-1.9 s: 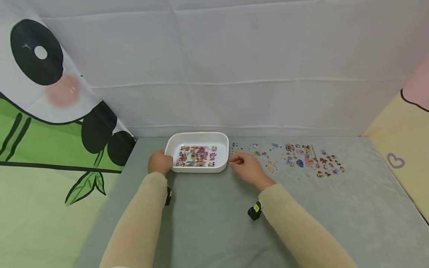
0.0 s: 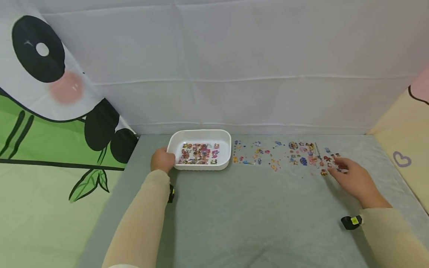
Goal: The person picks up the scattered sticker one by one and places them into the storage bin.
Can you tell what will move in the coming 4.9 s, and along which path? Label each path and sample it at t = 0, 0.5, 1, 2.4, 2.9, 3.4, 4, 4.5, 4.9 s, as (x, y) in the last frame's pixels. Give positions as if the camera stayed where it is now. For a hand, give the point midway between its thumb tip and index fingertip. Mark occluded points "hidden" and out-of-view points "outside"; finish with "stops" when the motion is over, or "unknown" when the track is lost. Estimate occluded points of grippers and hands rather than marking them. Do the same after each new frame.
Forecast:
right hand: (323, 163) (342, 166) (344, 166) (338, 169) (338, 168) (337, 169) (335, 166) stops

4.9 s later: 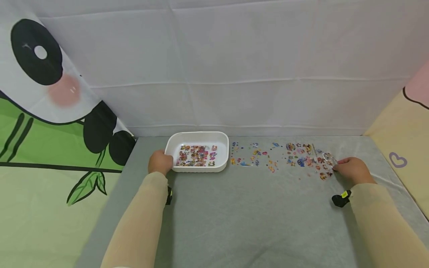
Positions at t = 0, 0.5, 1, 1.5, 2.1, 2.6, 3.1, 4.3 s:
clear sticker sheet with small brown cartoon figures: (324, 163) (325, 163) (322, 157) (321, 156) (316, 153) (300, 152) (280, 152) (232, 150)
right hand: (330, 168) (332, 166) (329, 162) (329, 159) (322, 157) (307, 158) (286, 157) (238, 154)

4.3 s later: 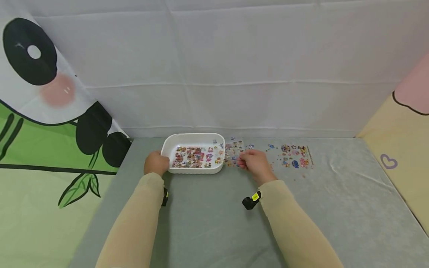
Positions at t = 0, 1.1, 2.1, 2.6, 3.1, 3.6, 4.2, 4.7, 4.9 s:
clear sticker sheet with small brown cartoon figures: (228, 152) (205, 155) (191, 157) stops
right hand: (233, 155) (215, 156) (211, 156) (214, 162) (223, 165) (249, 166) (282, 162) (303, 164) (305, 162)

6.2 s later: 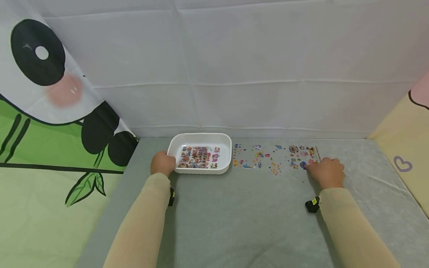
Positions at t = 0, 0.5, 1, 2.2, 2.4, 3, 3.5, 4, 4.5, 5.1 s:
clear sticker sheet with large blue and pink characters: (304, 157) (304, 157) (304, 157) (310, 149) (311, 151) (302, 149) (285, 142) (266, 141) (248, 142) (216, 149)
right hand: (309, 166) (309, 167) (309, 169) (305, 155) (307, 155) (304, 149) (290, 144) (271, 144) (251, 144) (217, 149)

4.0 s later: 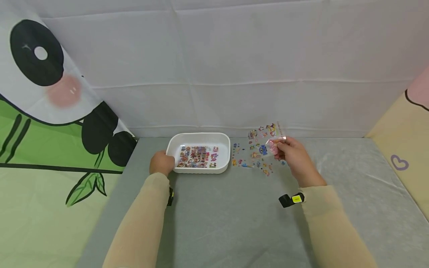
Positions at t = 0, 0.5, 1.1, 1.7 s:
clear sticker sheet with large blue and pink characters: (264, 141) (246, 141) (215, 149) (200, 156)
right hand: (269, 143) (249, 144) (216, 149) (216, 154)

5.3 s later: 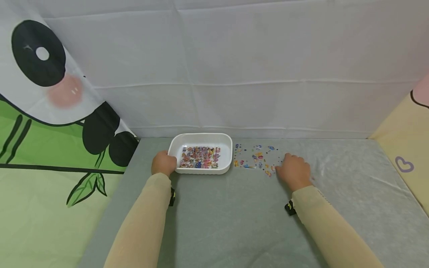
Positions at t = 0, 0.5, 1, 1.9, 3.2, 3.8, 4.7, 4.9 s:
clear sticker sheet with sparse blue and orange designs: (271, 160) (271, 160) (270, 159) (269, 153) (266, 150) (255, 147) (228, 150) (223, 151)
right hand: (275, 164) (276, 161) (276, 160) (277, 161) (270, 155) (260, 152) (231, 153) (226, 153)

